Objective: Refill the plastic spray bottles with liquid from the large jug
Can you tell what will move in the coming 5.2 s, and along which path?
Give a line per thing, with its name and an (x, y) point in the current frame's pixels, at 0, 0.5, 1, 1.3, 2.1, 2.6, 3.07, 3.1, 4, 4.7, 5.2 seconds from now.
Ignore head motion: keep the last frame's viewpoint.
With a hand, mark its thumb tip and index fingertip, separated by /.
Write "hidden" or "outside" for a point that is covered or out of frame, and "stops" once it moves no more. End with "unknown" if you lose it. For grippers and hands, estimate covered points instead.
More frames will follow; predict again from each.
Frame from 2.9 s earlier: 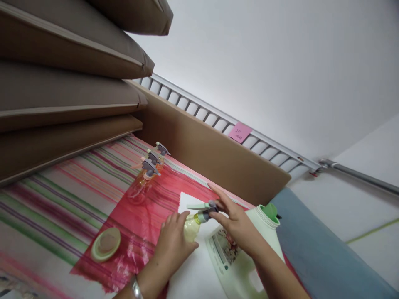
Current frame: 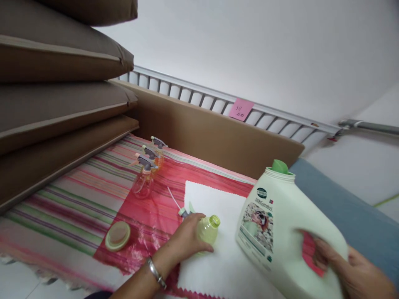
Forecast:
large pale green jug: (286, 237) (292, 256) (301, 284) (299, 281) (299, 264) (298, 261) stops
left hand: (213, 254)/(206, 217) (208, 252)/(204, 217) (206, 254)/(204, 217) (206, 256)/(204, 218) (208, 258)/(205, 219) stops

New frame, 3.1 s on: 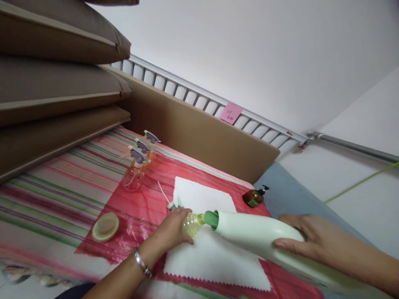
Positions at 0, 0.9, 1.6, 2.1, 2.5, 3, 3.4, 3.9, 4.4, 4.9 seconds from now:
yellow translucent spray bottle: (191, 225) (191, 225) (191, 225) (192, 225) (191, 225) (192, 225) (187, 221) (174, 201) (165, 190) (160, 189)
large pale green jug: (268, 242) (268, 241) (268, 240) (268, 240) (268, 240) (269, 240) (262, 253) (241, 215) (224, 198) (222, 201)
left hand: (193, 247)/(193, 212) (193, 247)/(193, 213) (193, 247)/(193, 213) (193, 247)/(193, 213) (193, 247)/(192, 213) (192, 246)/(193, 213) (190, 240)/(188, 206) (181, 207)/(176, 188) (172, 192)/(163, 179) (169, 190)/(158, 176)
right hand: (278, 242)/(279, 239) (278, 243)/(282, 242) (276, 240)/(283, 241) (277, 241)/(283, 241) (277, 242)/(284, 242) (272, 238)/(285, 242) (281, 223)/(294, 235) (268, 207)/(265, 220) (233, 204)/(228, 211) (194, 218)/(190, 208)

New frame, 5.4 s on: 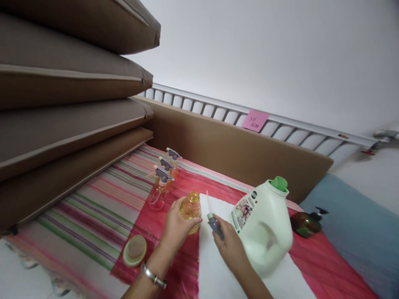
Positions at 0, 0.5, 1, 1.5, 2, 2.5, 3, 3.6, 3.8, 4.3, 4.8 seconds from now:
yellow translucent spray bottle: (191, 213) (205, 223) (209, 228) (210, 230) (211, 233) (211, 233) (211, 233) (212, 234) (212, 236) (213, 236) (215, 237)
gray and green spray head: (215, 225) (305, 227) (240, 217) (229, 217) (229, 220) (231, 224) (226, 226) (226, 216) (227, 225) (232, 230) (229, 223)
left hand: (198, 218)/(187, 198) (211, 238)/(202, 212) (216, 246)/(206, 214) (217, 249)/(206, 215) (218, 253)/(207, 218) (219, 254)/(207, 220) unknown
right hand: (218, 232)/(212, 216) (310, 228)/(295, 221) (242, 218)/(237, 217) (228, 216)/(227, 218) (225, 215)/(219, 203) (243, 214)/(230, 203) (234, 225)/(224, 218) (241, 210)/(227, 196) (237, 221)/(221, 214) (243, 220)/(222, 215) (243, 212)/(232, 208)

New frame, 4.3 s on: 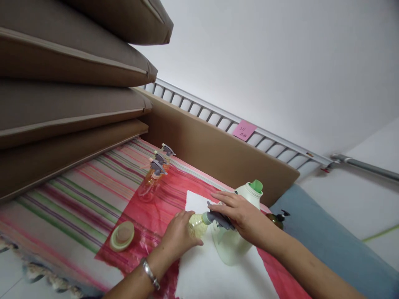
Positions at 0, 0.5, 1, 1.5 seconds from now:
left hand: (202, 245)/(197, 214) (203, 247)/(197, 214) (204, 250)/(198, 216) (205, 253)/(200, 219)
right hand: (226, 211)/(209, 207) (226, 205)/(218, 202) (225, 218)/(215, 203) (225, 223)/(219, 204)

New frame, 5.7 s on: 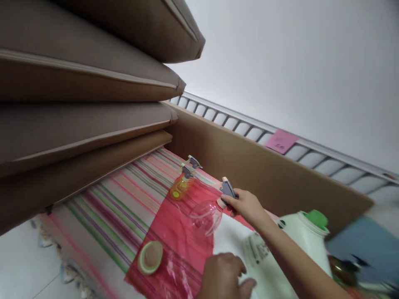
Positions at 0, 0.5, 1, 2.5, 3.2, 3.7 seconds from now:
pink translucent spray bottle: (206, 218) (243, 263) (235, 256) (237, 259) (240, 268) (223, 251)
gray and pink spray head: (227, 191) (269, 240) (263, 248) (268, 257) (277, 264) (355, 241)
left hand: (251, 286)/(246, 273) (248, 286)/(234, 235) (237, 273)/(234, 237) (234, 268)/(235, 238) (243, 293)/(238, 245) (228, 267)/(222, 231)
right hand: (221, 195)/(225, 202) (262, 245)/(264, 251) (280, 228)/(269, 234) (280, 239)/(268, 245) (289, 273)/(250, 236) (353, 251)/(330, 234)

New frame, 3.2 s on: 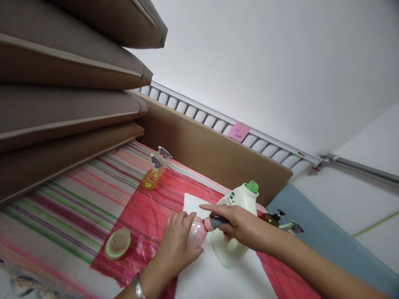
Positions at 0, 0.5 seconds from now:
pink translucent spray bottle: (196, 233) (185, 223)
gray and pink spray head: (218, 221) (259, 193)
left hand: (198, 250)/(196, 216) (187, 234)/(185, 208)
right hand: (225, 225)/(201, 206) (258, 199)/(248, 192)

